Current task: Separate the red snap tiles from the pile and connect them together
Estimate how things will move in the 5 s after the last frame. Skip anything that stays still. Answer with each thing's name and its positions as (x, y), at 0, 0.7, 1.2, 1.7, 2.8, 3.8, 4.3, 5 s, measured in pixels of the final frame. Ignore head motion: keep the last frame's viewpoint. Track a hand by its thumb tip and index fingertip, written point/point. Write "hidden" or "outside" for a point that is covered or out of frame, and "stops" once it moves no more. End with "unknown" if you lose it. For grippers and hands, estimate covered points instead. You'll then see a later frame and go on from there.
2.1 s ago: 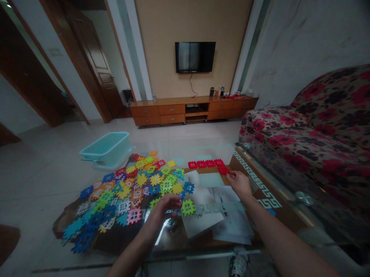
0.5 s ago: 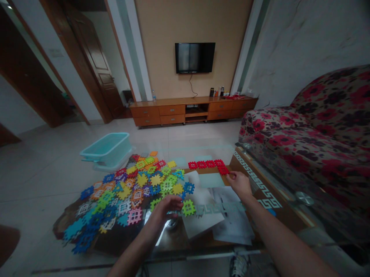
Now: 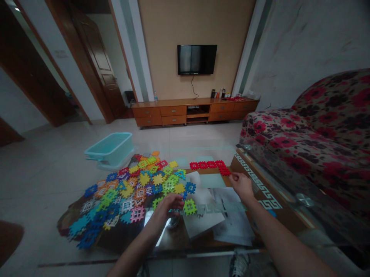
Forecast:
red snap tile: (135, 175) (135, 175) (135, 175) (135, 175) (135, 174) (160, 184) (179, 205) (187, 205)
left hand: (174, 194)/(181, 199) (163, 207)/(161, 201) (160, 220)/(160, 200) (160, 223)/(164, 206) (142, 184)/(138, 179) (159, 184)/(154, 179) (179, 198)/(176, 198) (182, 204)/(183, 203)
right hand: (231, 176)/(232, 175) (212, 192)/(213, 191) (203, 214)/(204, 203) (194, 224)/(188, 201) (194, 220)/(188, 200) (188, 205)/(186, 192) (184, 202)/(183, 202) (189, 198)/(188, 201)

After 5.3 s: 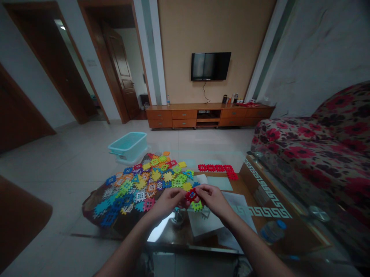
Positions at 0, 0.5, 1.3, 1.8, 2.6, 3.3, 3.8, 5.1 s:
red snap tile: (193, 195) (193, 196) (193, 196) (193, 194) (189, 193) (189, 195) (186, 196) (186, 202)
red snap tile: (149, 205) (149, 204) (150, 204) (165, 193) (184, 190) (187, 193) (185, 195) (185, 202)
left hand: (188, 193)/(189, 201) (160, 200)/(163, 190) (148, 210)/(150, 202) (166, 197)/(166, 190) (185, 197)/(188, 190) (188, 202)/(193, 192) (188, 205)/(188, 193) (187, 198)/(189, 201)
right hand: (195, 188)/(194, 193) (194, 194)/(194, 191) (194, 193)/(193, 191) (193, 192)/(194, 189) (193, 189)/(194, 183) (192, 191)/(191, 185) (189, 196)/(188, 190) (188, 211)/(183, 192)

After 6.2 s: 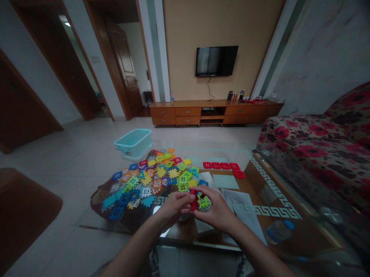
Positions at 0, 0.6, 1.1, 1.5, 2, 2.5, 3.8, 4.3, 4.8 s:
red snap tile: (194, 200) (186, 188) (186, 187) (187, 188) (188, 187) (195, 183) stops
red snap tile: (193, 200) (186, 189) (186, 188) (186, 189) (188, 188) (195, 184) stops
left hand: (195, 196)/(196, 200) (184, 184)/(189, 184) (182, 182)/(187, 183) (183, 184)/(188, 184) (183, 183)/(190, 184) (188, 194)/(186, 192) (191, 194)/(189, 190) stops
right hand: (193, 210)/(190, 191) (193, 201)/(195, 179) (192, 196)/(192, 193) (193, 196)/(192, 194) (196, 194)/(195, 192) (202, 191)/(203, 188) stops

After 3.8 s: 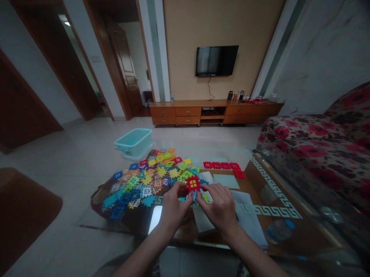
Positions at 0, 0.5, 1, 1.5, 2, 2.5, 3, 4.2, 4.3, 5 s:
red snap tile: (193, 184) (193, 183) (193, 183) (210, 173) (226, 175) (230, 177) (230, 174) stops
red snap tile: (193, 185) (193, 184) (193, 184) (210, 173) (226, 176) (230, 178) (230, 174) stops
left hand: (193, 194)/(190, 190) (193, 193)/(191, 188) (193, 193)/(190, 187) (207, 181)/(207, 178) (222, 181)/(222, 180) (226, 182)/(225, 181) (226, 179)/(224, 177) stops
right hand: (201, 191)/(202, 189) (201, 192)/(201, 189) (201, 191)/(202, 189) (217, 181)/(217, 177) (232, 181)/(231, 179) (234, 182)/(235, 182) (244, 179)/(241, 180) stops

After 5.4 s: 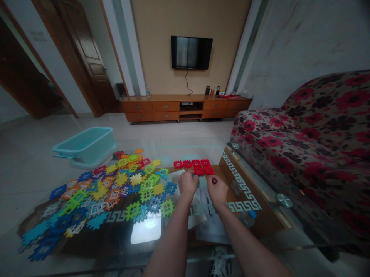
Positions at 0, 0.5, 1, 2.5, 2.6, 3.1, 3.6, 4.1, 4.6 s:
left hand: (196, 176)/(194, 174) (196, 176)/(194, 174) (192, 178)/(190, 173) (131, 189)/(130, 176) (133, 187)/(132, 173) (138, 185)/(139, 180) (140, 181)/(143, 179) (136, 183)/(137, 177) (135, 180)/(136, 175)
right hand: (211, 177)/(208, 178) (211, 177)/(208, 179) (211, 177)/(208, 179) (160, 192)/(159, 194) (161, 192)/(159, 195) stops

